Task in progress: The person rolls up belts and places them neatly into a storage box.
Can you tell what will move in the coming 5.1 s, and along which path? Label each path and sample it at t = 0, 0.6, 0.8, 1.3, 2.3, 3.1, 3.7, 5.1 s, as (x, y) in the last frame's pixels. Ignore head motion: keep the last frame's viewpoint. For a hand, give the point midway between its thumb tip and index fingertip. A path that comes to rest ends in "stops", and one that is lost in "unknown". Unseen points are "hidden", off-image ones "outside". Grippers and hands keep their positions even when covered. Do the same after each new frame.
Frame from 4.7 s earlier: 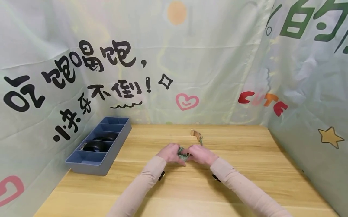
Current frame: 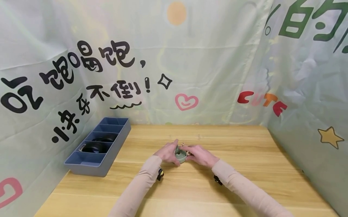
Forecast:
green belt with gold buckle: (181, 154) (180, 152) (178, 154) (176, 146) (170, 144) (142, 141) (116, 142) hidden
left hand: (182, 153) (186, 152) (185, 145) (180, 137) (178, 141) (148, 140) (121, 141) unknown
right hand: (185, 155) (184, 159) (184, 159) (183, 145) (175, 145) (151, 143) (147, 151) (105, 174)

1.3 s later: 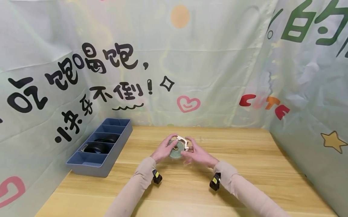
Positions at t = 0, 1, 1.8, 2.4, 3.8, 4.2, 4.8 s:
green belt with gold buckle: (178, 148) (172, 145) (144, 142) (118, 142) hidden hidden (92, 162)
left hand: (182, 139) (180, 143) (150, 141) (123, 142) unknown
right hand: (185, 147) (176, 147) (152, 145) (149, 153) (107, 175) (107, 176) unknown

